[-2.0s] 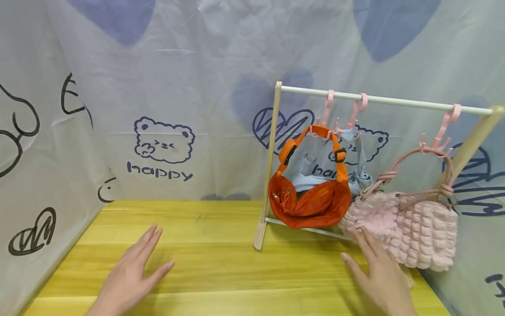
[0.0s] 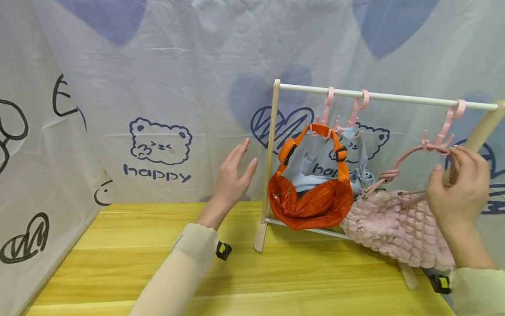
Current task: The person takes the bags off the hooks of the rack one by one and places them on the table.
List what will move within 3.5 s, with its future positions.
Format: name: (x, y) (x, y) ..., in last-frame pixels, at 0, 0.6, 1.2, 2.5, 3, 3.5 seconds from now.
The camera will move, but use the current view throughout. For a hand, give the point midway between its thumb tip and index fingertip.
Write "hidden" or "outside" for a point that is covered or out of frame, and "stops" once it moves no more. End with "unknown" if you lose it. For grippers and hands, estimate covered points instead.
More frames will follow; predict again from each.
wooden rack with white rails and pink hooks: (381, 97) (381, 97) (382, 96) (354, 95) (329, 93) (303, 91)
orange waist bag: (311, 205) (311, 205) (311, 205) (291, 207) (274, 205) (254, 203)
left hand: (252, 149) (265, 139) (270, 136) (249, 137) (230, 138) (209, 138)
right hand: (437, 155) (463, 147) (464, 147) (436, 145) (410, 141) (382, 134)

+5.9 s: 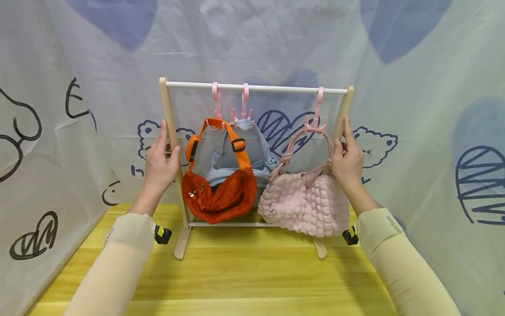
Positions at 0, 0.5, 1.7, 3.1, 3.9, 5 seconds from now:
left hand: (174, 135) (176, 130) (201, 102) (218, 93) stops
right hand: (335, 130) (333, 133) (276, 136) (230, 138) (229, 135) (230, 125)

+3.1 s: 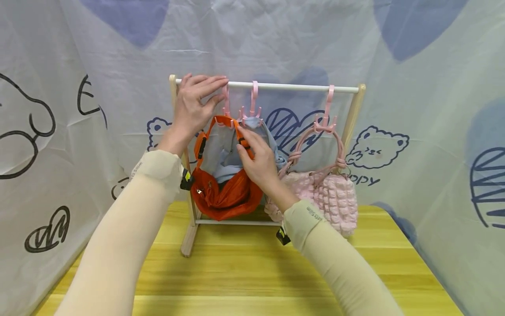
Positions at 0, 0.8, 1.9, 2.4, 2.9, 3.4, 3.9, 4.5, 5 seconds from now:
right hand: (238, 137) (238, 134) (238, 123) (236, 118) (235, 116) (235, 115) (230, 115) (227, 116) (225, 113)

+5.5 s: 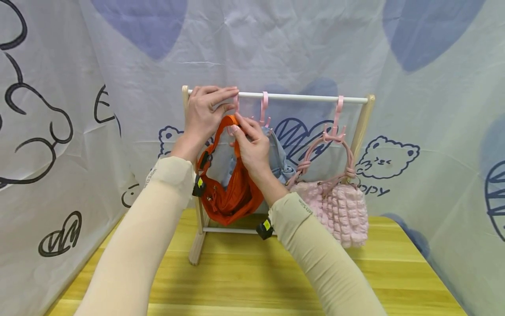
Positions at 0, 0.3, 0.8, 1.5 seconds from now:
right hand: (234, 121) (235, 122) (237, 124) (245, 125)

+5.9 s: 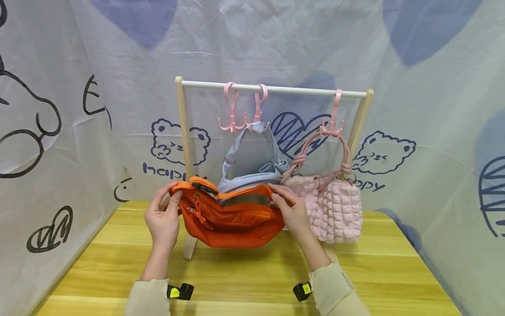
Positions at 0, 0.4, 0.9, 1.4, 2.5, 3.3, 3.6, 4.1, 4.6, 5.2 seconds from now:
orange waist bag: (232, 223) (226, 225) (224, 223) (226, 225) (180, 244) (153, 253) (147, 255) (141, 252) (140, 255) (141, 257)
left hand: (181, 185) (175, 184) (170, 183) (172, 184) (128, 198) (111, 205) (106, 207) (106, 208) (109, 210) (108, 218)
right hand: (268, 188) (257, 201) (265, 211) (271, 217) (230, 229) (203, 236) (195, 238) (189, 237) stops

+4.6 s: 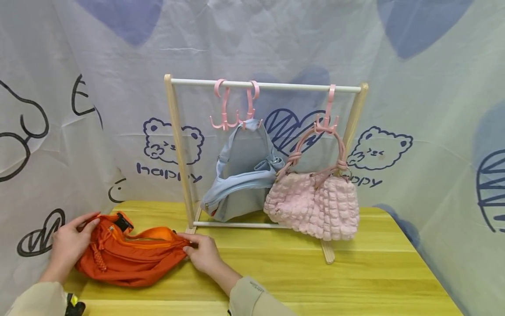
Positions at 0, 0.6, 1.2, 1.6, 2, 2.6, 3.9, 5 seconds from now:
left hand: (103, 212) (102, 220) (104, 223) (108, 219) (117, 217) (148, 211) (209, 170) (229, 144)
right hand: (183, 237) (183, 238) (185, 237) (187, 234) (194, 230) (219, 221) (270, 148) (262, 96)

